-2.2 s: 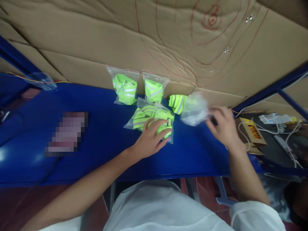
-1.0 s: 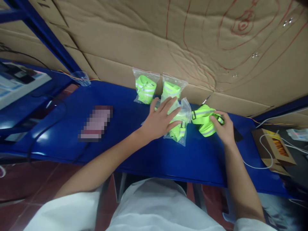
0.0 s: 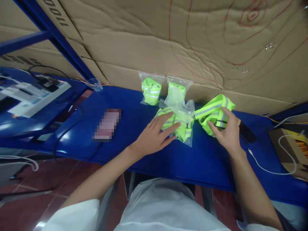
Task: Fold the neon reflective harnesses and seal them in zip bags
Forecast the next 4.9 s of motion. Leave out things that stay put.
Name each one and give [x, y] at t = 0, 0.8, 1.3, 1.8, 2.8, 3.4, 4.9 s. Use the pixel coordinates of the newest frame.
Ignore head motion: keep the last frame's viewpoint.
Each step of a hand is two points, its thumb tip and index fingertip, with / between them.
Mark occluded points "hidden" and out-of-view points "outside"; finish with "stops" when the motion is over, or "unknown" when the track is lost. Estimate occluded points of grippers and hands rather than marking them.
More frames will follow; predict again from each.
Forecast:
empty clear zip bag: [177, 109] [161, 103] [182, 118] [199, 109] [203, 105] [170, 110] [165, 102]
neon reflective harness with black buckle: [215, 116] [220, 114] [213, 124] [213, 124] [213, 124] [212, 123] [207, 123]
left hand: [174, 136]/[179, 123] [163, 117]/[163, 109] [176, 120]/[171, 107] [173, 114]/[170, 110] [159, 113]/[156, 107] [161, 114]/[157, 99] [173, 128]/[178, 128]
right hand: [208, 122]/[222, 108] [205, 124]/[217, 108] [201, 125]/[200, 121] [214, 118]/[215, 126] [218, 117]/[218, 126] [202, 123]/[203, 121] [202, 101]/[203, 110]

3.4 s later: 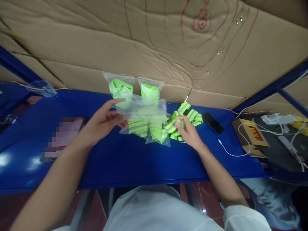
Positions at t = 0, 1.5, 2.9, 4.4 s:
empty clear zip bag: [142, 113] [137, 105] stops
neon reflective harness with black buckle: [184, 121] [182, 122] [178, 117] [180, 122]
left hand: [130, 118]/[126, 102] [148, 131]/[154, 130] stops
right hand: [176, 123]/[177, 120] [177, 100]/[179, 109] [185, 93]/[183, 98] [176, 119]/[175, 122]

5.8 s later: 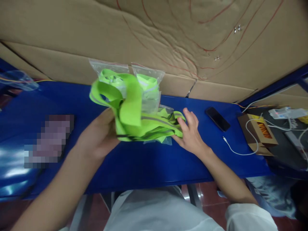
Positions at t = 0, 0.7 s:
neon reflective harness with black buckle: [137, 112] [155, 150]
left hand: [132, 107]/[129, 110] [163, 134]/[168, 129]
right hand: [171, 135]/[177, 117] [178, 125]/[183, 110]

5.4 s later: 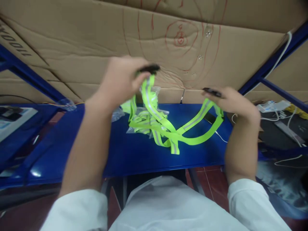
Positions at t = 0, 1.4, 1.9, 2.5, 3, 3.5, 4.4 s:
neon reflective harness with black buckle: [173, 128] [163, 130] [168, 112] [165, 108] [165, 110] [162, 110] [161, 111]
left hand: [158, 79]/[161, 76] [163, 107]/[169, 104] [169, 109]/[165, 80] [164, 88]/[167, 88] [168, 91]/[166, 92] [161, 81]/[156, 88] [166, 86]/[163, 84]

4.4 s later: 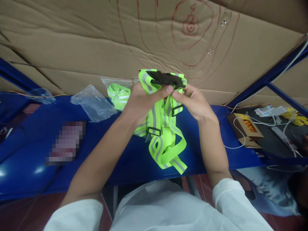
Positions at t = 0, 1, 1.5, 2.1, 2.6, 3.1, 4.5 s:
neon reflective harness with black buckle: [164, 117] [168, 127] [177, 126] [168, 127] [171, 126] [181, 124] [167, 115]
left hand: [175, 86]/[169, 82] [183, 112]/[181, 99] [190, 128]/[191, 117] [180, 125]/[184, 121] [181, 133]/[183, 128] [184, 140]/[188, 132] [178, 113]/[175, 106]
right hand: [171, 96]/[167, 87] [174, 93]/[169, 89] [183, 84]/[183, 85] [176, 102]/[168, 104] [173, 107]/[171, 106] [184, 98]/[180, 94] [164, 102]/[164, 98]

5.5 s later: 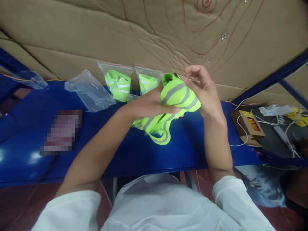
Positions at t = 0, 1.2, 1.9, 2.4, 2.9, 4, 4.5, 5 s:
neon reflective harness with black buckle: [172, 104] [195, 86] [211, 89] [219, 82] [202, 87] [191, 89] [173, 98] [174, 90]
left hand: [185, 114]/[183, 102] [179, 91]/[181, 83] [164, 105]/[171, 106] [186, 97]/[180, 94] [165, 110]/[172, 91] [192, 116]/[189, 104] [184, 109]/[180, 98] [183, 112]/[183, 95]
right hand: [183, 76]/[181, 75] [215, 59]/[214, 60] [252, 63]/[245, 55] [251, 59]/[245, 50] [219, 67]/[229, 51] [196, 70]/[200, 60] [184, 70]/[179, 75] [171, 89]/[174, 68]

